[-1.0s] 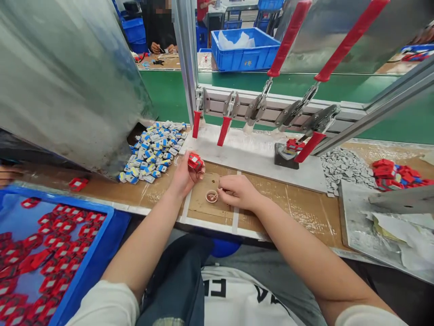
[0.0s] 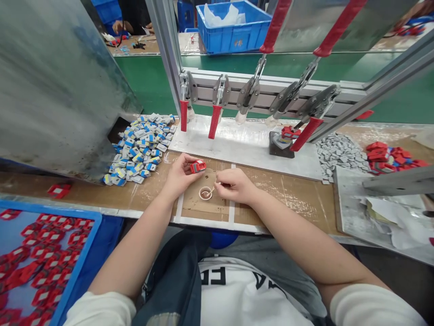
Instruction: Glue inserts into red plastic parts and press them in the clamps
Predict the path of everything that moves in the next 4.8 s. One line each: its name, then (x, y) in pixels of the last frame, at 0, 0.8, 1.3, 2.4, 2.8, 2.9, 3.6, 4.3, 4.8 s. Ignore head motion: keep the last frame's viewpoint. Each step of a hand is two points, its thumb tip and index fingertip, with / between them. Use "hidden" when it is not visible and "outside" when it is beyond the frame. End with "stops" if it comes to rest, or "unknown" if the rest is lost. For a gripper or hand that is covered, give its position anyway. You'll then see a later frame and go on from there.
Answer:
red plastic part: (197, 167) (201, 169) (202, 168) (186, 164) (146, 194) (142, 194) (156, 181) (315, 191) (313, 212)
thin wooden glue stick: (212, 189) (213, 167) (212, 168) (202, 159) hidden hidden hidden hidden hidden
blue and white insert: hidden hidden hidden hidden hidden hidden (191, 151) (348, 195) (331, 218)
left hand: (207, 173)/(197, 163) (211, 176)/(200, 166) (211, 176)/(200, 166) (194, 170)/(185, 160) (146, 197)/(150, 186) (141, 197)/(146, 186) (158, 186)/(160, 168) (334, 203)/(308, 181) (333, 202)/(299, 220)
right hand: (215, 182)/(229, 189) (220, 162)/(228, 173) (218, 164)/(225, 174) (201, 166)/(208, 174) (158, 165)/(155, 162) (159, 166)/(157, 163) (190, 146)/(186, 143) (345, 205)/(330, 183) (343, 227)/(328, 217)

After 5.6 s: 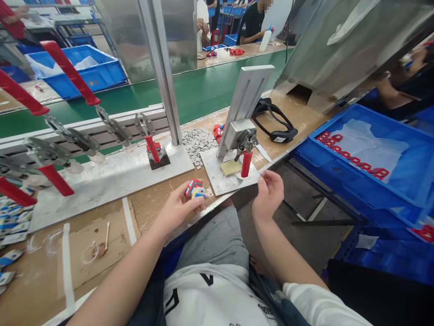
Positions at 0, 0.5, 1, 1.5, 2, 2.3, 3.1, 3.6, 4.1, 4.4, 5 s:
red plastic part: (193, 188) (226, 167) (187, 189) (234, 191) (245, 184) (225, 183) (185, 181) (198, 192) stops
blue and white insert: (199, 193) (221, 177) hidden hidden hidden hidden hidden (184, 190) stops
white paper sheet: (252, 167) (246, 162) (226, 206) (229, 182) (242, 179) (227, 166) (220, 167) (226, 169) (233, 169) (236, 168) (237, 166)
left hand: (207, 197)/(204, 185) (222, 167)/(222, 165) (184, 194)/(185, 187) (222, 198)/(228, 196) (233, 188)/(235, 190) (221, 170)/(219, 174) (179, 187)/(175, 181) (224, 185)/(220, 176) (229, 175)/(225, 169) (232, 178)/(230, 171) (232, 170)/(232, 154)
right hand: (250, 182)/(247, 169) (250, 163)/(251, 165) (231, 200)/(229, 204) (243, 171)/(241, 172) (243, 168)/(238, 168) (239, 161)/(239, 160) (231, 167)/(240, 166) (228, 171)/(241, 168) (237, 171)/(242, 167) (240, 174)/(238, 168) (235, 164)/(234, 153)

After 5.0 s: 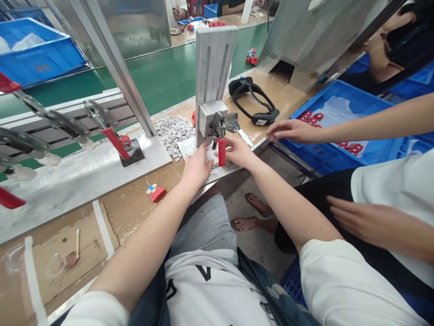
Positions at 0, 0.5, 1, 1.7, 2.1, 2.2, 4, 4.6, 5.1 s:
red plastic part: (158, 194) (158, 194) (149, 193) (200, 153) (211, 147) (210, 149) hidden (206, 157) (206, 157)
thin wooden glue stick: hidden hidden hidden hidden hidden hidden hidden (62, 265) (49, 273)
red-handled single press lever: (222, 152) (222, 152) (222, 152) (251, 131) (247, 148) (244, 156) hidden (226, 161) (226, 161)
red plastic part: hidden hidden hidden hidden hidden hidden outside outside (31, 256)
left hand: (211, 160)/(210, 143) (213, 162)/(208, 155) (160, 198)/(160, 187) (205, 160)/(204, 148) (218, 154)/(215, 143) (218, 154)/(215, 142) outside outside/(3, 261) (44, 255)/(30, 235)
right hand: (213, 154)/(214, 142) (219, 156)/(217, 150) (240, 166)/(242, 156) (247, 113)/(226, 123) (238, 136)/(228, 136) (235, 145)/(228, 142) (69, 255)/(102, 245) (55, 264)/(78, 254) (35, 274)/(70, 256)

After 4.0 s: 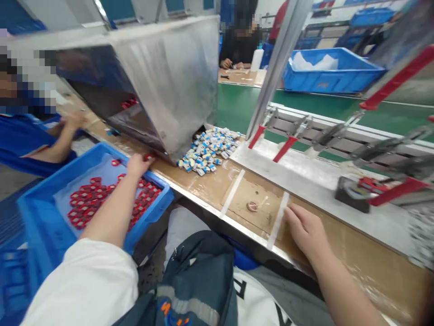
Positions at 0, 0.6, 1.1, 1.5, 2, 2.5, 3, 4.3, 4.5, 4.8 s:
thin wooden glue stick: hidden (254, 200) (258, 201) (267, 180) (265, 179) (264, 183) (255, 205) hidden hidden hidden
red plastic part: (147, 157) (243, 173) (249, 178) (250, 182) (251, 183) (252, 184) (225, 190) (256, 208) (261, 212) (263, 215)
blue and white insert: hidden hidden hidden hidden hidden hidden hidden (275, 206) (279, 218) (280, 220)
left hand: (154, 155)/(149, 159) (255, 177)/(252, 172) (254, 186)/(258, 170) (256, 189)/(260, 175) (257, 191)/(261, 177) (256, 191)/(263, 178) (233, 195)/(231, 180) (266, 218)/(263, 188) (268, 218)/(271, 195) (267, 218)/(271, 198)
right hand: (281, 210)/(289, 225) (255, 197)/(263, 205) (258, 195)/(271, 206) (273, 175)/(275, 189) (272, 174)/(274, 187) (269, 176)/(273, 190) (254, 195)/(267, 205) (277, 215)/(272, 202) (290, 228)/(282, 212) (293, 232)/(291, 216)

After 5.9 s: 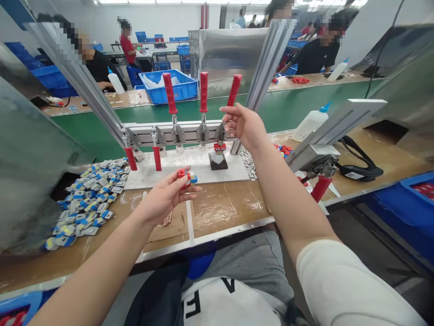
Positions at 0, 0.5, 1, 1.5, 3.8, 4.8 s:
red plastic part: (183, 176) (215, 155) (216, 153) stops
blue and white insert: (192, 177) (222, 150) hidden hidden hidden hidden
red-handled toggle clamp lever: (233, 92) (230, 94) (235, 98) (237, 125) (224, 154) (224, 154)
left hand: (188, 177)/(191, 168) (222, 162)/(217, 156) (223, 157)/(218, 157) (224, 157)/(217, 153) (233, 253)/(251, 239) unknown
right hand: (233, 105)/(220, 117) (225, 110)/(225, 103) (225, 96)/(226, 101) (228, 123)/(229, 124) (336, 200)/(340, 198) (321, 210)/(313, 196)

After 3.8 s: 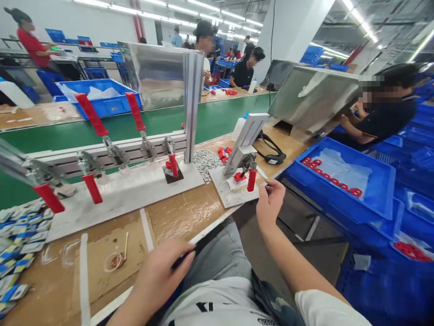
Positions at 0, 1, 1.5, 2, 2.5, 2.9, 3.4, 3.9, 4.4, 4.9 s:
thin wooden glue stick: hidden hidden hidden hidden (114, 261) (103, 243) (101, 245) (102, 241) (112, 266) hidden
red plastic part: hidden hidden hidden hidden (86, 253) (100, 249) (104, 246) (105, 248) (67, 285) outside
right hand: (260, 187)/(263, 185) (255, 197)/(249, 188) unknown

